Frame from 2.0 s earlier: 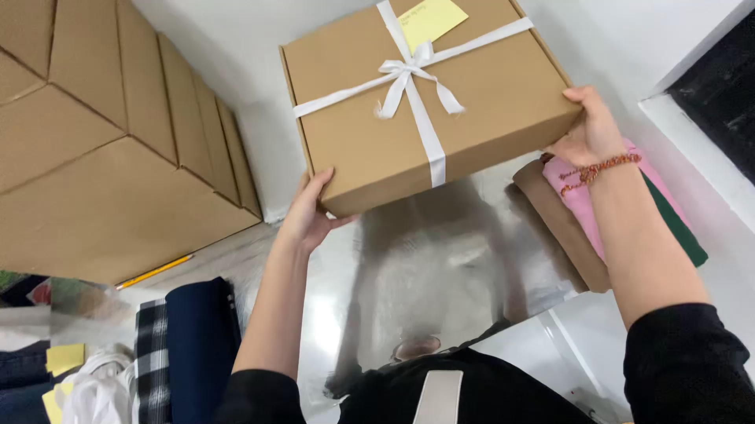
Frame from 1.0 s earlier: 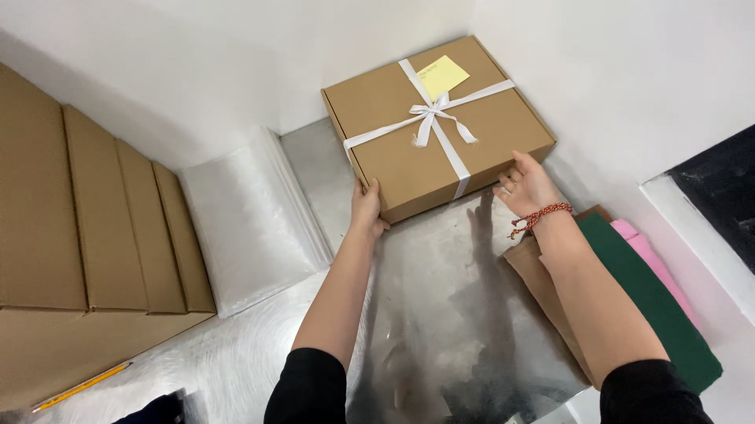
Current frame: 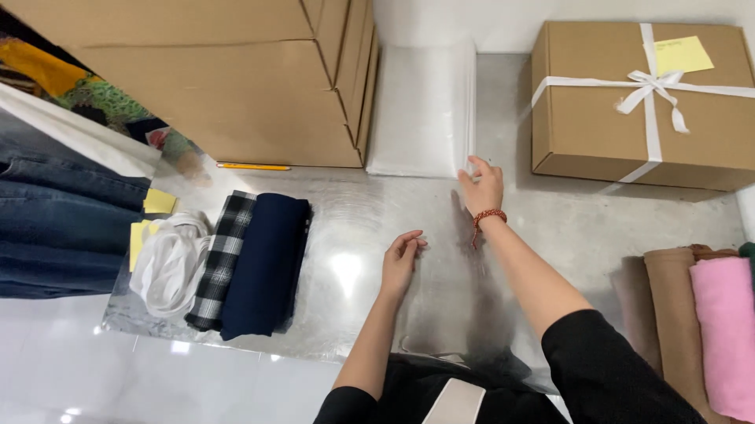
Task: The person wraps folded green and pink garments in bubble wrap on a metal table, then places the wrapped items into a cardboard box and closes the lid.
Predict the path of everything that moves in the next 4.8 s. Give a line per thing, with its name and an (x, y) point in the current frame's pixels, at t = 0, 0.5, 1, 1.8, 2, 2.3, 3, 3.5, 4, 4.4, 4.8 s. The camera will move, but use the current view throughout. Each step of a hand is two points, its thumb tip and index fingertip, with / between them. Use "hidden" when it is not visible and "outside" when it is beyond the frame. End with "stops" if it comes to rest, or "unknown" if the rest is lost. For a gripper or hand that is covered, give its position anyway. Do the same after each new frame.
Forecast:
clear plastic bag: (421, 112) (419, 127) (450, 229) (453, 248) (450, 245) (442, 222) (423, 260) (417, 304) (421, 286) (407, 291) (415, 290)
left hand: (413, 242)/(422, 232) (382, 234)/(394, 227) (411, 246)/(411, 246) (391, 230)/(384, 225) (384, 245)/(380, 243) (374, 307)/(370, 312) (352, 340)/(363, 348) (354, 385)/(359, 389) (357, 395)/(360, 385) (450, 422)/(447, 402) (399, 382)/(402, 378)
right hand: (460, 172)/(469, 159) (471, 176)/(468, 178) (549, 255)/(558, 238) (501, 289)/(499, 285) (569, 219)/(563, 217) (505, 158)/(513, 125) (525, 345)/(520, 342) (500, 402)/(501, 398) (503, 395)/(501, 393) (465, 416)/(463, 416) (484, 414)/(481, 412)

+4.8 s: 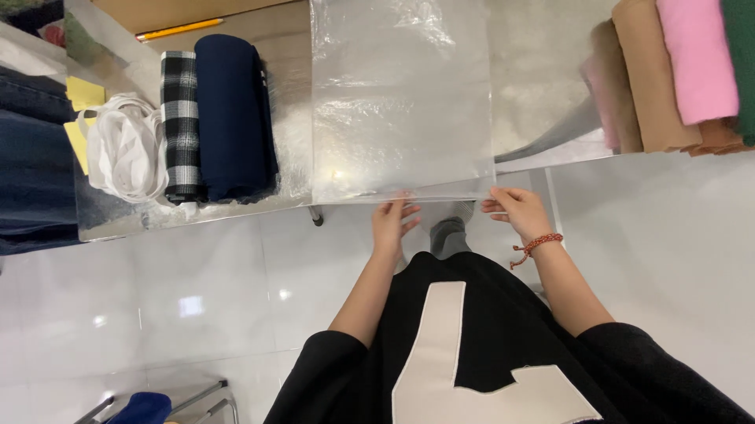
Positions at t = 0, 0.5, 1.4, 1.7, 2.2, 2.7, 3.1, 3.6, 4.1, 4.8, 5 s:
clear plastic bag: (402, 94) (411, 86) (414, 110) (431, 53) (416, 47) (443, 95) outside (428, 59) (411, 63) stops
rolled green garment: (744, 65) (744, 65) (744, 65) (744, 65) (744, 65) (744, 65) (744, 65) (744, 65) outside outside outside
left hand: (406, 193)/(408, 195) (360, 204)/(361, 170) (400, 164)/(405, 125) (407, 159)/(416, 123) (426, 159)/(443, 129) (444, 155)/(465, 121) (428, 97)/(456, 55) (425, 148)/(432, 114) (587, 108)/(593, 92) outside outside
right hand: (491, 190)/(487, 195) (512, 177)/(509, 182) (407, 109)/(407, 83) (374, 29)/outside (403, 121)/(425, 51) (407, 92)/(419, 40) (402, 13)/outside (500, 164)/(498, 153) outside outside outside

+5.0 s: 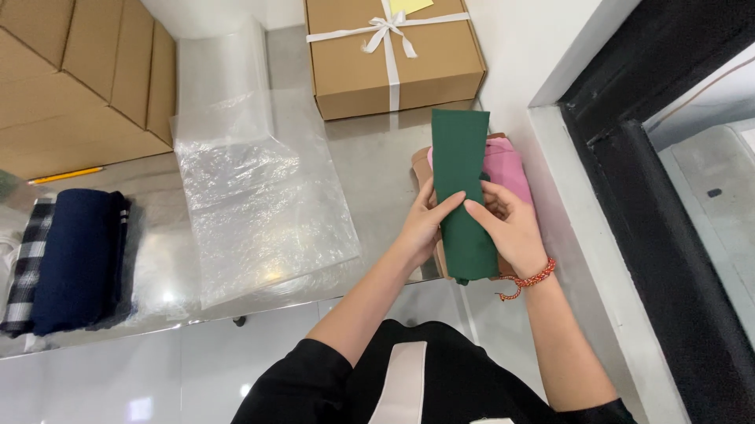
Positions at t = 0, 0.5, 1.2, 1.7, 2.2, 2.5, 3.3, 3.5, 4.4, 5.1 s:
clear plastic bag: (264, 194) (264, 194) (264, 194) (265, 197) (262, 197) (258, 198) (269, 204) (277, 211) (279, 212) (271, 235)
rolled green garment: (462, 194) (295, 262) (201, 296) (262, 283) (241, 307) (225, 322) (248, 234) (240, 242) (214, 235) (205, 231)
left hand: (464, 194)/(448, 169) (321, 246)/(314, 214) (230, 286)/(221, 243) (245, 303)/(245, 274) (213, 282)/(222, 280) (191, 277)/(187, 246) (162, 326)/(153, 303) (167, 323)/(157, 296) (208, 303)/(186, 286) (172, 328)/(166, 310)
right hand: (460, 202)/(466, 185) (337, 206)/(317, 215) (246, 262)/(252, 249) (296, 267)/(318, 230) (282, 285)/(279, 252) (264, 298)/(257, 270) (284, 228)/(316, 204) (287, 261)/(309, 225) (222, 271)/(238, 243) (255, 243)/(259, 215)

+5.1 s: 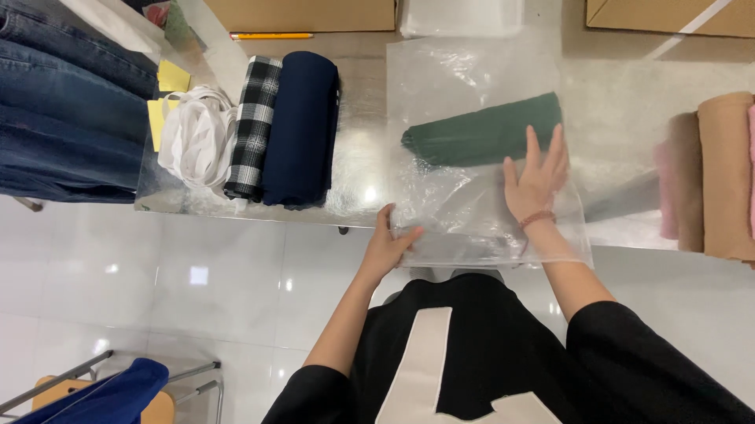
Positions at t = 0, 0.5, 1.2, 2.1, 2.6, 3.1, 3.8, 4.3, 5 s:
clear plastic bag: (484, 153) (546, 176) (544, 176) (537, 152) (529, 148) (525, 155) (522, 154) (529, 136) (525, 140)
rolled green garment: (484, 132) (544, 148) (542, 150) (529, 76) (517, 58) (521, 64) stops
left hand: (424, 229)/(394, 207) (478, 214)/(454, 191) (474, 212)/(454, 189) (479, 205)/(455, 180) (474, 211)/(453, 190) (451, 200)/(454, 192) (439, 185)/(435, 178) (494, 121)/(499, 106) (496, 118)/(485, 94)
right hand: (509, 158)/(528, 127) (537, 197)/(549, 156) (520, 205)/(527, 183) (505, 113)/(520, 102) (492, 103)/(506, 84) (553, 214)/(582, 193) (673, 233)/(657, 224) (561, 113)/(572, 82) (559, 119)/(563, 98)

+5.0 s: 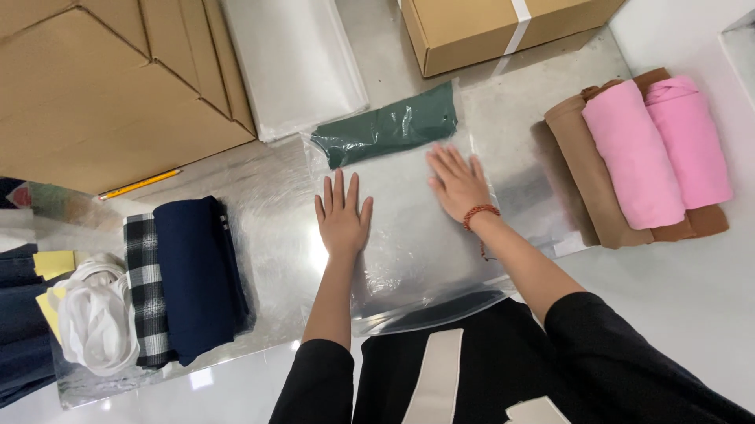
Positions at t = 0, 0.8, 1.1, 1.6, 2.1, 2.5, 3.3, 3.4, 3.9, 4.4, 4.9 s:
clear plastic bag: (407, 206) (401, 223) (398, 222) (402, 224) (420, 244) (422, 253) (424, 261) (423, 260) (436, 249) (424, 229) (409, 223)
rolled green garment: (385, 126) (385, 126) (385, 126) (385, 126) (389, 150) (398, 172) (412, 183) (412, 183) (412, 183) (409, 180) (389, 163)
left hand: (372, 199)/(356, 177) (374, 265)/(360, 239) (348, 276)/(316, 259) (349, 287)/(325, 285) (360, 344)/(356, 344) (399, 371)/(393, 359) (470, 344)/(485, 327) (449, 346)/(462, 328) (345, 388)/(361, 365) (339, 303)/(335, 289) (347, 271)/(345, 267)
right hand: (428, 178)/(426, 155) (398, 252)/(389, 227) (471, 244)/(490, 216) (474, 251)/(501, 224) (512, 283)/(513, 275) (524, 315)/(522, 309) (517, 330)/(518, 341) (521, 328)/(522, 337) (537, 305)/(535, 313) (531, 269)/(534, 260) (495, 226)/(500, 226)

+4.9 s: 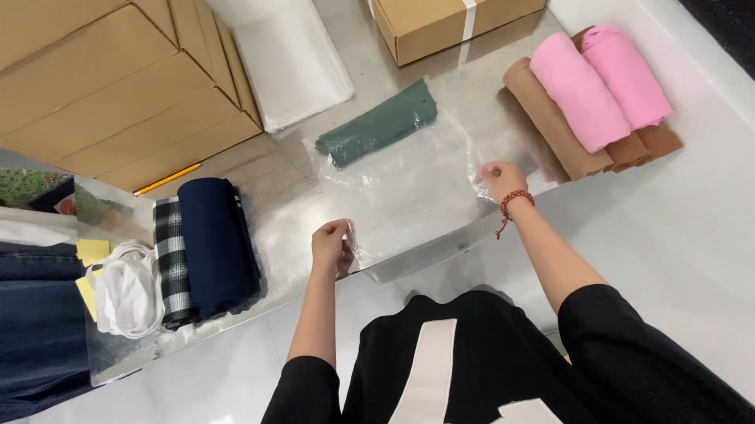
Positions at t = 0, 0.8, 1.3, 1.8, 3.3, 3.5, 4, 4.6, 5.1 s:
clear plastic bag: (401, 179) (392, 176) (365, 91) (384, 154) (395, 179) (395, 178) (395, 175) (393, 179) (397, 185)
rolled green garment: (376, 124) (367, 130) (360, 100) (370, 127) (385, 150) (385, 150) (385, 150) (386, 154) (386, 157)
left hand: (349, 226)/(348, 226) (331, 221)/(335, 218) (269, 94)/(277, 100) (322, 214)/(325, 218) (389, 198)/(383, 177) (390, 197)/(383, 176) (374, 194)/(360, 174) (312, 205)/(307, 194) (327, 206)/(324, 206)
right hand: (477, 173)/(483, 175) (468, 164)/(468, 166) (458, 39)/(458, 45) (472, 158)/(474, 160) (398, 193)/(395, 169) (394, 193)/(387, 174) (414, 191)/(413, 168) (463, 167)/(481, 148) (463, 170)/(472, 167)

